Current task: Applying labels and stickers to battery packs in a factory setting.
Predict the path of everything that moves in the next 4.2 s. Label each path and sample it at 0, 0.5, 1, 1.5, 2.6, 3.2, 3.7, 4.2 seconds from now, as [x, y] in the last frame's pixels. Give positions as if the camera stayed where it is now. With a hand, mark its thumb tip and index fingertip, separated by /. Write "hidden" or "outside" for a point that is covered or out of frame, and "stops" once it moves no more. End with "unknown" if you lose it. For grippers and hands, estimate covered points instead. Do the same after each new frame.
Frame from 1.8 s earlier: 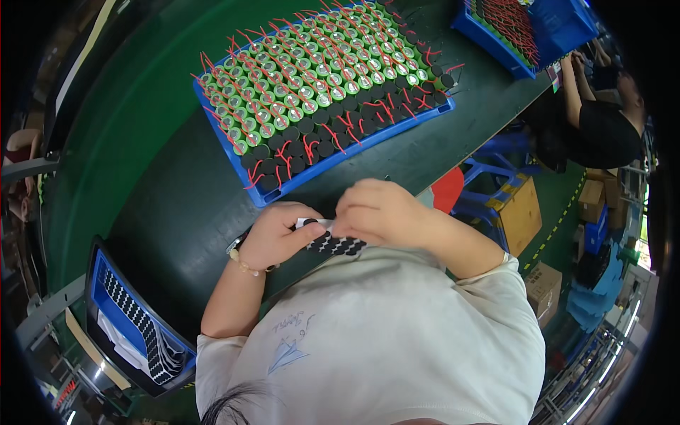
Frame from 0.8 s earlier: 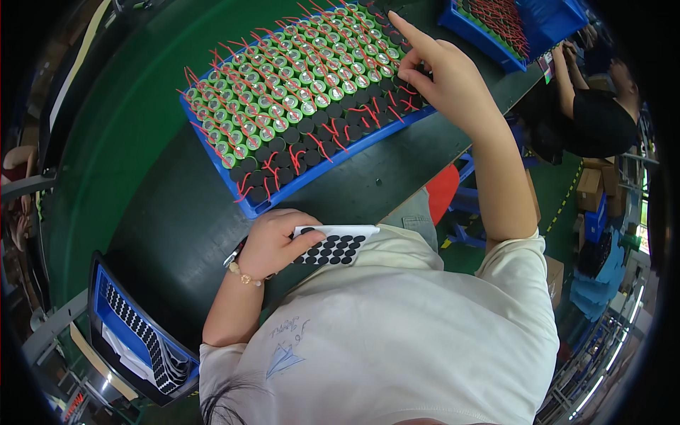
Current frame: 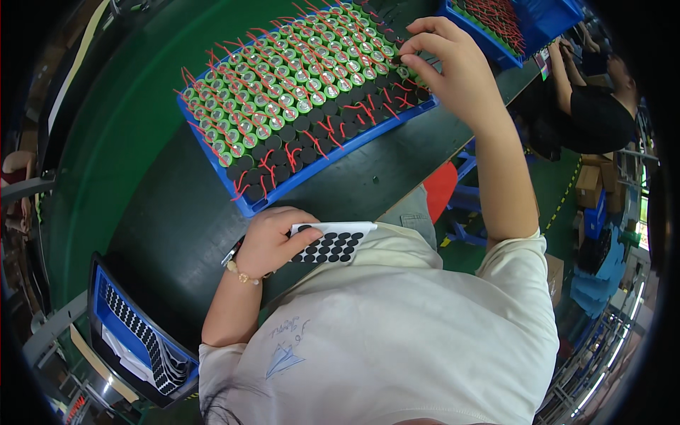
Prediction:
white sheet of black round stickers: [330, 242] [330, 243] [331, 243] [332, 243] [332, 241] [323, 237] [321, 233] [327, 226]
left hand: [318, 235]/[316, 227] [314, 235]/[314, 226] [319, 235]/[317, 227] [318, 234]/[316, 226] [317, 232]/[316, 224] [304, 223]/[301, 219] [301, 223]/[291, 224] [304, 220]/[297, 220]
right hand: [411, 58]/[410, 50] [412, 59]/[416, 59] [421, 66]/[421, 65] [419, 64]/[419, 64] [408, 54]/[419, 53] [398, 102]/[401, 77] [388, 108]/[397, 74] [414, 102]/[398, 76]

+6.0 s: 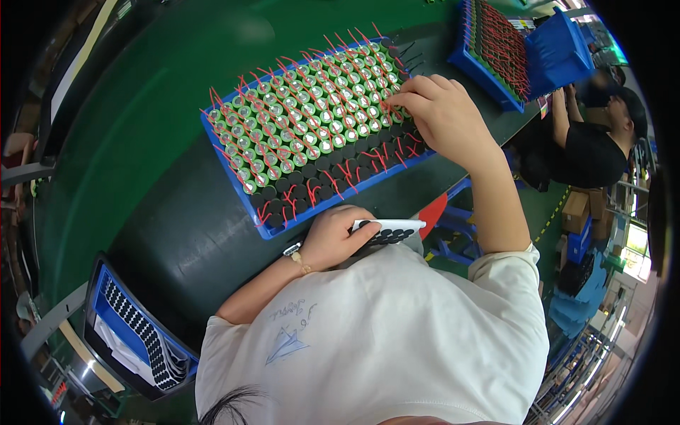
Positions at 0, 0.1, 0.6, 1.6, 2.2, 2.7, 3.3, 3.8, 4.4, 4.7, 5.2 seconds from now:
right hand: [419, 114]/[394, 102] [419, 112]/[397, 104] [417, 109]/[407, 107] [429, 132]/[415, 116] [431, 134]/[403, 113] [388, 120]/[380, 107] [396, 124]/[392, 117] [400, 148]/[392, 129] [383, 131]/[353, 119] [378, 123]/[351, 114] [378, 142]/[377, 139]

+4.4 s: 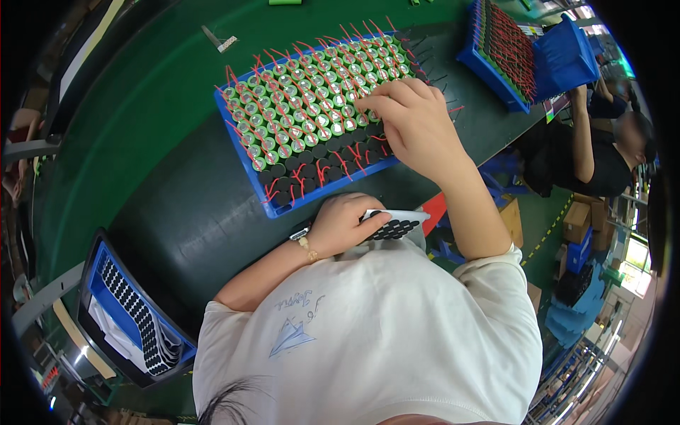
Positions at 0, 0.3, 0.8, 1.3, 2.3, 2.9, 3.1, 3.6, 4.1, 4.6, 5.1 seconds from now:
white sheet of black round stickers: [393, 224] [393, 225] [393, 224] [389, 219] [361, 233] stops
left hand: [387, 220]/[379, 216] [385, 221]/[380, 215] [387, 220]/[379, 215] [379, 205]/[376, 207] [351, 226]/[348, 219] [352, 226]/[348, 219] [352, 227]/[349, 219] [352, 227]/[349, 220] [353, 225]/[350, 218] [341, 225]/[340, 218] [344, 226]/[343, 220]
right hand: [393, 118]/[364, 104] [388, 111]/[363, 100] [388, 128]/[387, 125] [380, 156]/[367, 119] [369, 122]/[337, 111] [370, 121]/[340, 107] [365, 120]/[338, 105] [357, 123]/[331, 95] [362, 132]/[335, 111] [349, 144]/[330, 125] [356, 154]/[337, 134]

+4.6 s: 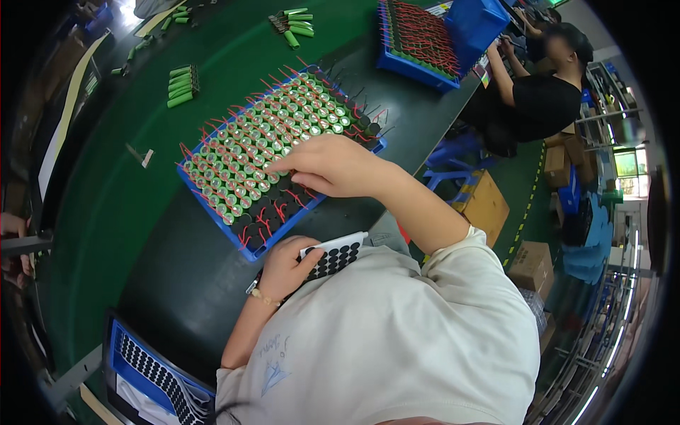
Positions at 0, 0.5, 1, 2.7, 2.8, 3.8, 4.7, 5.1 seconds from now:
right hand: [297, 178]/[275, 168] [306, 185]/[283, 173] [313, 164]/[286, 137] [286, 170]/[260, 168] [285, 171]/[261, 169] [297, 190]/[290, 184] [283, 195]/[262, 191] [267, 184]/[247, 184]

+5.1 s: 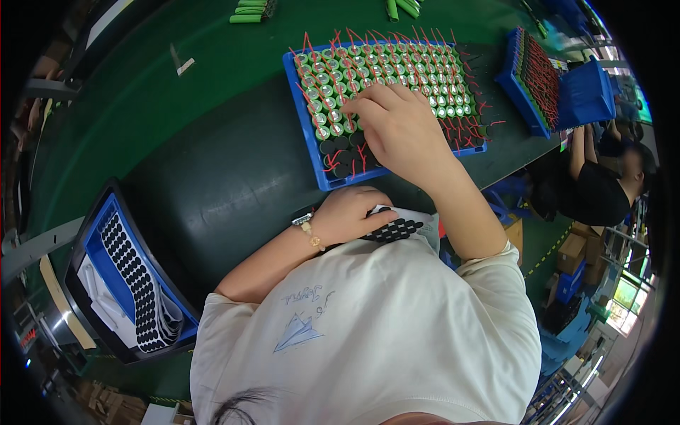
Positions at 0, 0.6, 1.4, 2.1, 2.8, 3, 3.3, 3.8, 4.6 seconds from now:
white sheet of black round stickers: [394, 225] [395, 226] [395, 227] [395, 227] [396, 226] [396, 227] [396, 227] [395, 230] [385, 238]
left hand: [391, 218]/[386, 210] [391, 219]/[386, 210] [392, 220]/[392, 209] [395, 220]/[389, 211] [396, 220]/[389, 211] [395, 221]/[390, 211] [397, 220]/[390, 212] [396, 221]/[397, 206] [395, 218]/[402, 192]
right hand: [372, 120]/[354, 109] [368, 145]/[369, 141] [377, 156]/[359, 137] [345, 126]/[319, 120] [344, 123]/[322, 117] [336, 122]/[327, 117] [340, 131]/[339, 126] [349, 155]/[339, 142] [364, 182]/[333, 150]

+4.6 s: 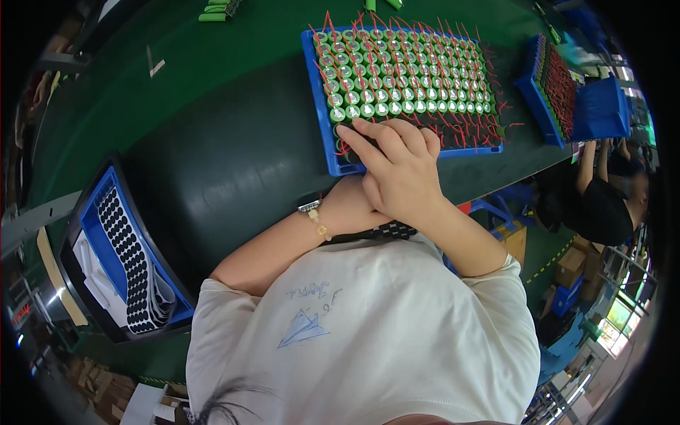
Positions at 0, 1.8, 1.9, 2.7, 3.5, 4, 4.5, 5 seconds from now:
white sheet of black round stickers: [391, 229] [394, 248] [393, 248] [396, 229] [402, 228] [401, 217] stops
left hand: [403, 209]/[412, 183] [386, 219]/[397, 180] [387, 219]/[397, 179] [405, 221]/[414, 208] [407, 216]/[415, 208] [399, 203]/[406, 193] [394, 209]/[402, 195] [392, 222]/[399, 211]
right hand: [375, 168]/[346, 131] [390, 224]/[398, 218] [394, 221]/[401, 215] [350, 105]/[343, 95] [368, 115]/[358, 85] [420, 216]/[416, 193] [412, 221]/[412, 201] [413, 218]/[418, 202]

